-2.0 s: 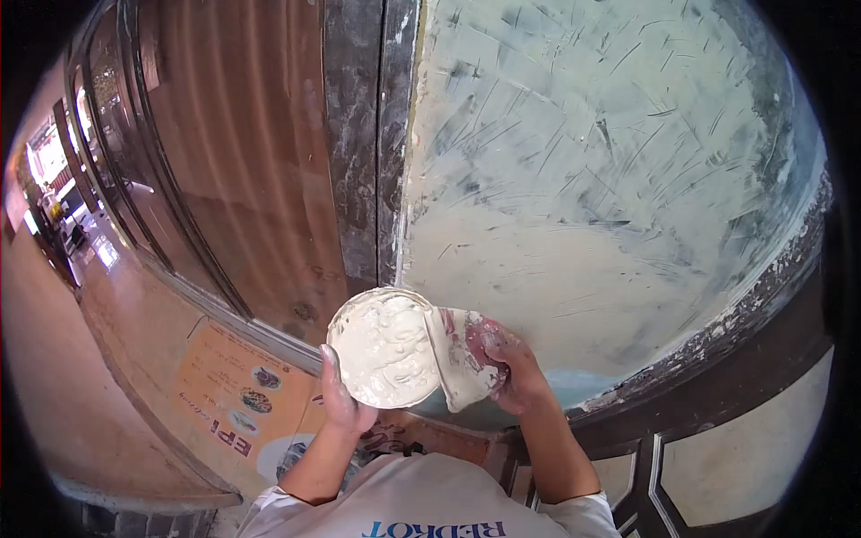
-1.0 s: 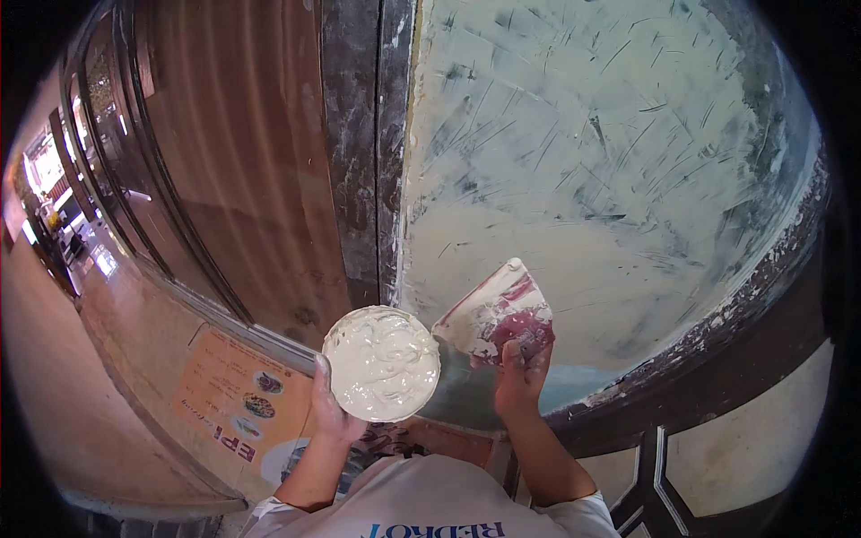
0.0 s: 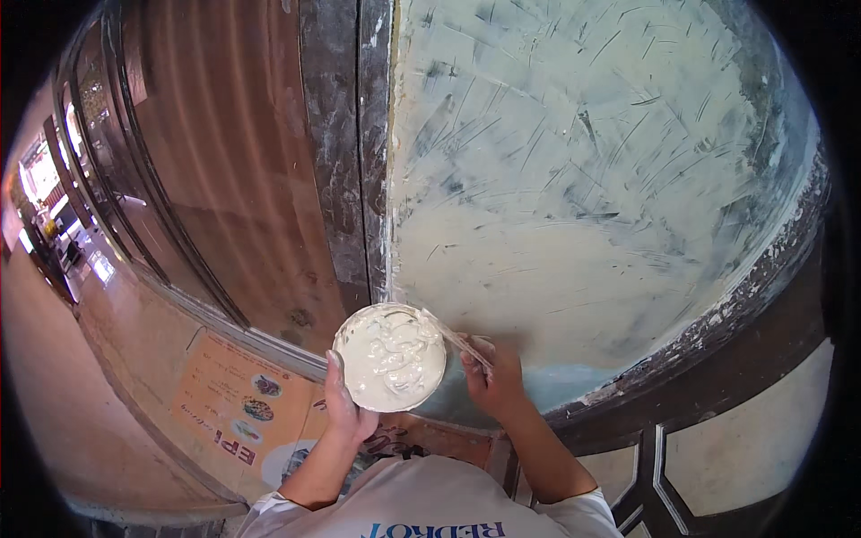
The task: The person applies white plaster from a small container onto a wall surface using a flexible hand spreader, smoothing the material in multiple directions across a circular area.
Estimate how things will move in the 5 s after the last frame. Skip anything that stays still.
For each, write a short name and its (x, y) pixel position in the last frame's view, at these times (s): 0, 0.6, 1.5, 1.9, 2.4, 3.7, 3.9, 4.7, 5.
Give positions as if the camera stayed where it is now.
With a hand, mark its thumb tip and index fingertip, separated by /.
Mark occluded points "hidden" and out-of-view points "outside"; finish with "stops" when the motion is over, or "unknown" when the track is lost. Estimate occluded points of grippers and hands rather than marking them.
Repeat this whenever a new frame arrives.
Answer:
round plaster container: (389, 358) (384, 353) (389, 350) (395, 357) (401, 366) (383, 341) (371, 339) (389, 349) (395, 353)
pink hand spreader: (459, 342) (493, 337) (493, 346) (505, 323) (489, 331) (462, 341) (467, 341) (617, 259) (601, 264)
right hand: (466, 355)/(462, 333) (491, 356)/(493, 343) (496, 362)/(495, 348) (519, 340)/(520, 318) (510, 334)/(506, 311) (480, 336)/(477, 327) (485, 347)/(488, 331) (630, 266)/(648, 263) (629, 269)/(647, 265)

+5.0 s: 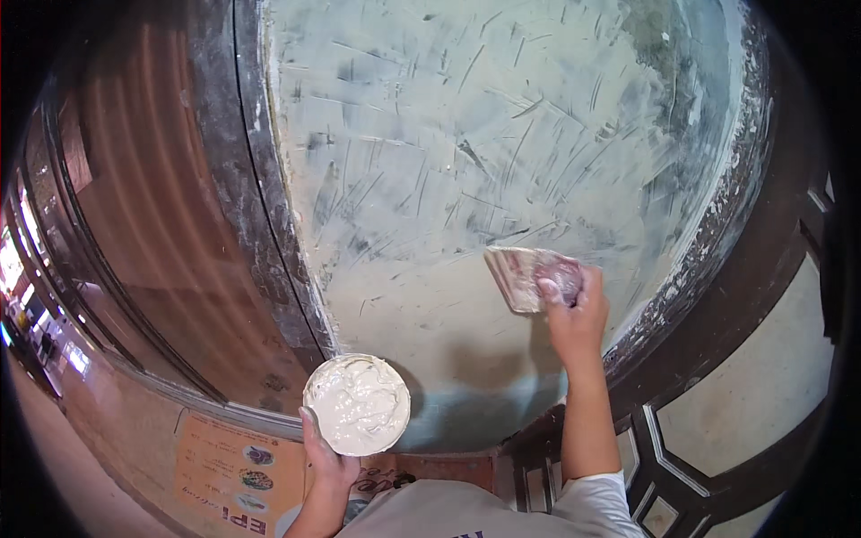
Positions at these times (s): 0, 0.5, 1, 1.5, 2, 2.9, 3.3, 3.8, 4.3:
round plaster container: (357, 405) (379, 406) (409, 402) (429, 398) (432, 392) (367, 410) (337, 405) (310, 400) (290, 407)
pink hand spreader: (533, 277) (606, 261) (579, 302) (607, 305) (505, 361) (393, 385) (348, 374) (433, 349) (376, 306)
left hand: (298, 408)/(328, 384) (322, 406)/(354, 383) (350, 397)/(383, 379) (370, 395)/(401, 376) (376, 402)/(402, 377) (316, 411)/(361, 390) (280, 402)/(320, 382) (252, 402)/(289, 381) (305, 434)/(290, 395)
right hand: (562, 274)/(582, 264) (601, 269)/(613, 265) (599, 306)/(613, 300) (620, 308)/(629, 300) (513, 359)/(516, 328) (394, 378)/(396, 344) (338, 357)/(355, 322) (446, 337)/(452, 323) (398, 309)/(406, 295)

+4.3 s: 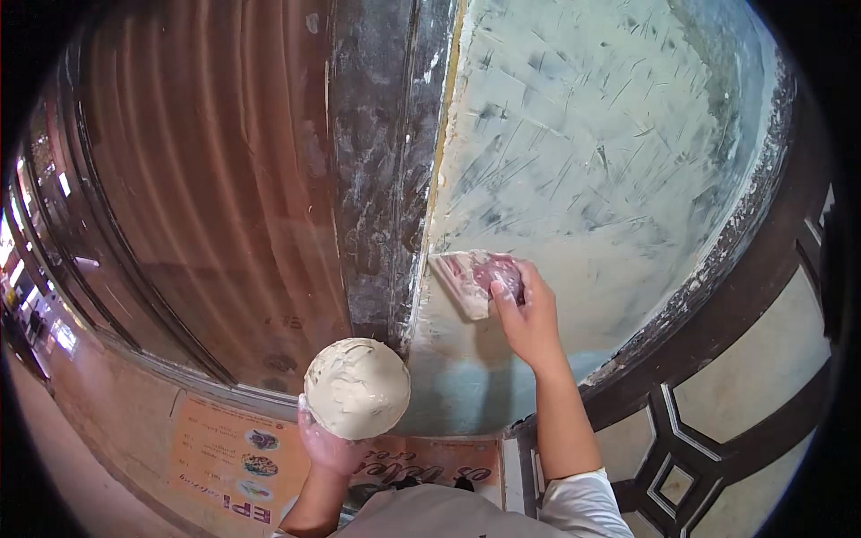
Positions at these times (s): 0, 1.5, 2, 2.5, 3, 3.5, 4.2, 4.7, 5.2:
round plaster container: (357, 389) (369, 398) (366, 398) (371, 396) (371, 400) (386, 401) (454, 408) (509, 385) (544, 386)
pink hand spreader: (476, 280) (494, 305) (545, 290) (547, 288) (585, 277) (617, 280) (644, 278) (611, 345) (602, 355)
left hand: (376, 416)/(355, 376) (387, 426)/(366, 387) (382, 425)/(364, 383) (364, 414)/(365, 380) (348, 410)/(362, 378) (333, 401)/(368, 377) (399, 411)/(438, 381) (457, 395)/(492, 359) (496, 400)/(529, 363)
right hand: (500, 283)/(505, 270) (535, 311)/(540, 301) (547, 305)/(551, 296) (555, 302)/(557, 293) (597, 290)/(612, 280) (614, 290)/(624, 279) (651, 292)/(656, 283) (633, 331)/(629, 311) (610, 344)/(597, 325)

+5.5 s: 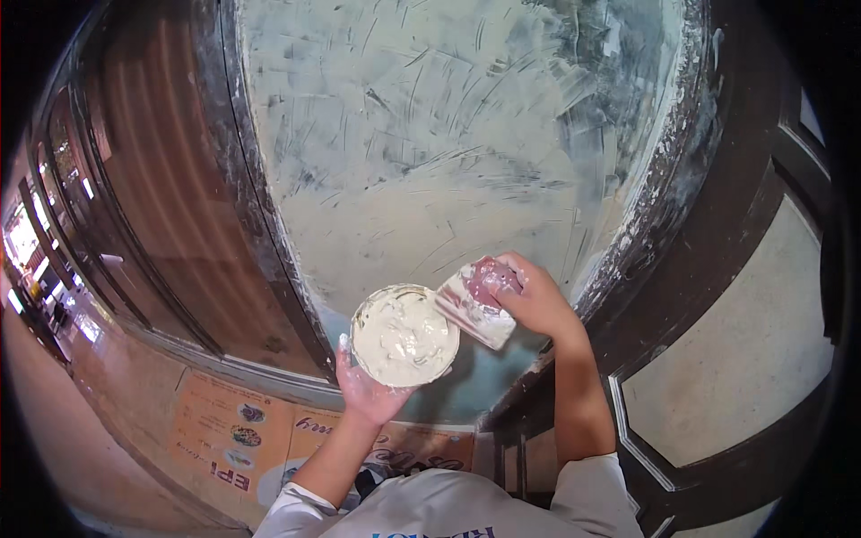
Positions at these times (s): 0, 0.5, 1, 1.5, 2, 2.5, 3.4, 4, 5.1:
round plaster container: (405, 335) (415, 313) (378, 352) (375, 340) (379, 331) (355, 337) (320, 331) (307, 332) (325, 328)
pink hand spreader: (480, 299) (543, 215) (576, 224) (579, 236) (458, 322) (425, 322) (361, 327) (437, 215) (447, 281)
left hand: (342, 334)/(397, 309) (349, 295)/(411, 288) (318, 336)/(373, 323) (312, 329)/(366, 312) (318, 330)/(367, 309) (292, 338)/(343, 316) (265, 331)/(315, 311) (251, 333)/(298, 307) (266, 328)/(315, 303)
right hand: (493, 288)/(490, 267) (560, 224)/(563, 221) (577, 233)/(585, 226) (590, 251)/(599, 248) (479, 306)/(477, 281) (438, 303)/(432, 275) (370, 323)/(356, 290) (448, 233)/(457, 224) (480, 279)/(481, 262)

